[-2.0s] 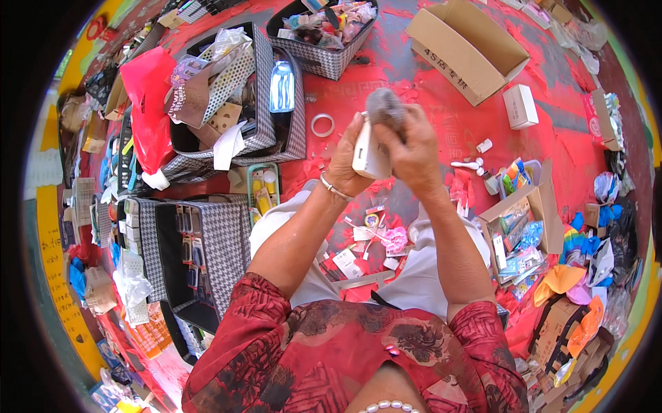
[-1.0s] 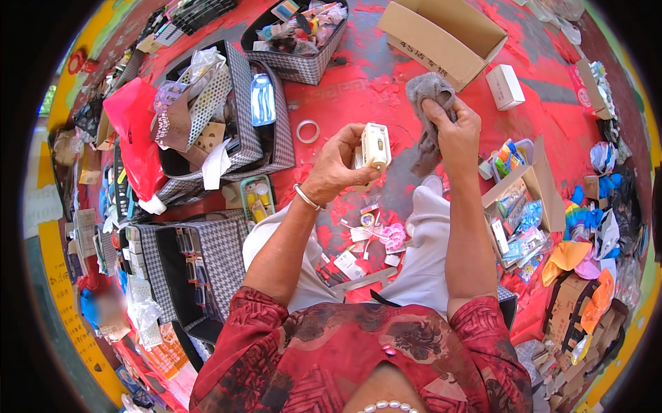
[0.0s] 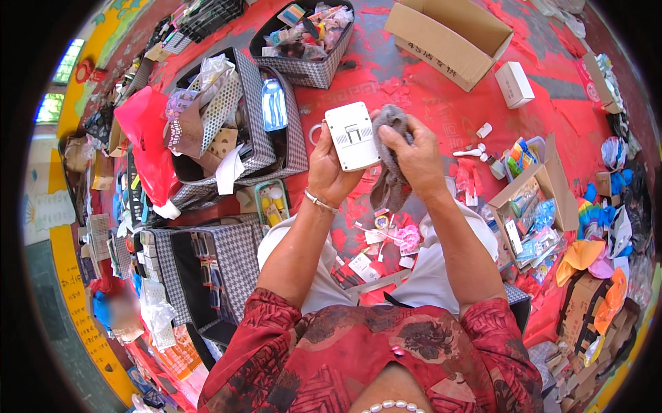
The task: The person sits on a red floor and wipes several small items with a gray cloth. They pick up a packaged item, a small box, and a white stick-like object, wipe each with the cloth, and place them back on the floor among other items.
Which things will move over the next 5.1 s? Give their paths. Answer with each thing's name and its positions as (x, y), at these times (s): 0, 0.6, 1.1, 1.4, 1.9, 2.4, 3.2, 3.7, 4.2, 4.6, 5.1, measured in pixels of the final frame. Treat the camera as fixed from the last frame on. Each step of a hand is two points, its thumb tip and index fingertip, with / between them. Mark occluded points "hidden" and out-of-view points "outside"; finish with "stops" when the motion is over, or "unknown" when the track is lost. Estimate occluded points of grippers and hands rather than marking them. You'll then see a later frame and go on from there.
gray cloth: (391, 153) (415, 172) (417, 158) (463, 200) (508, 249) (507, 256) (498, 157) (335, 136) (310, 142) (299, 152) (292, 164)
small white box-shaped device: (352, 136) (321, 133) (366, 126) (426, 135) (542, 225) (521, 232) (542, 227) hidden hidden hidden hidden
red and white toothbrushes: (372, 233) (372, 233) (372, 233) (372, 233) (372, 233) (372, 233) (372, 233) (372, 233) (372, 233) (372, 233) (386, 224)
left hand: (325, 122)/(362, 109) (298, 124)/(325, 110) (319, 112)/(347, 106) (333, 110)/(360, 106) (319, 152)/(335, 152) (332, 163)/(339, 163) (390, 145)/(396, 137) (319, 121)/(334, 120) (290, 120)/(307, 117) (276, 134)/(285, 129) (270, 145)/(282, 142)
right hand: (386, 127)/(386, 125) (363, 149)/(371, 146) (366, 142)/(372, 134) (391, 133)/(400, 127) (530, 232)/(526, 231) (521, 238)/(517, 238) (510, 141)/(501, 141) (471, 127)/(463, 125) (490, 159)/(485, 154) (395, 231)/(396, 227) (400, 232)/(399, 227)

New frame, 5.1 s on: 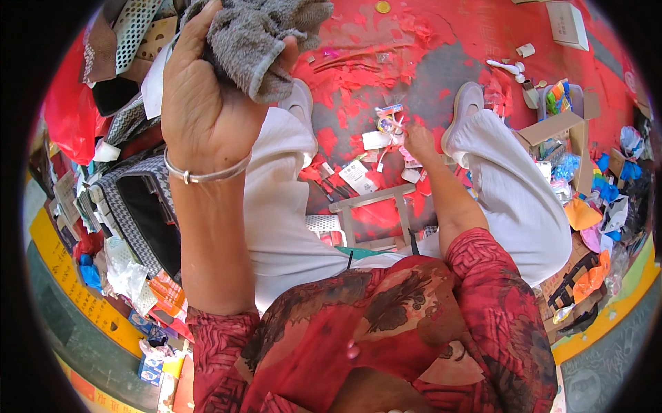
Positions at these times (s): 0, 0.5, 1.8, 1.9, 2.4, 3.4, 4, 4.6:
gray cloth: (259, 41) (268, 39) (403, 98) (402, 98) (406, 100) (496, 39) (573, 19) (565, 49)
red and white toothbrushes: (393, 128) (397, 140) (490, 190) (494, 181) (503, 173) (378, 37) (465, 80) (401, 56)
left hand: (205, 12)/(234, 1) (218, 10)/(251, 1) (430, 22)/(458, 42) (429, 17)/(460, 33) outside/(450, 28) outside (454, 34)/(458, 59) (400, 8)/(412, 21)
right hand: (406, 137)/(406, 131) (393, 148)/(394, 144) (454, 53)/(424, 73) (455, 48)/(428, 74) (465, 55)/(456, 67) (590, 35)/(574, 7) unknown

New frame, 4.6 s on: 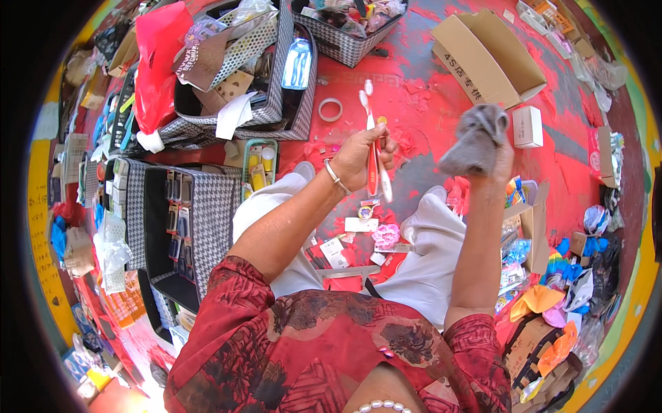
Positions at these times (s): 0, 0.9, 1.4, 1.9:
gray cloth: (475, 141) (405, 150) (394, 162) (430, 159)
red and white toothbrushes: (372, 148) (344, 96) (365, 93) (327, 107)
left hand: (382, 126)/(386, 134) (364, 93)/(367, 100) (368, 88)/(380, 93) (303, 83)/(324, 79)
right hand: (494, 121)/(485, 111) (412, 137)/(411, 124) (386, 157)/(388, 142) (423, 139)/(422, 136)

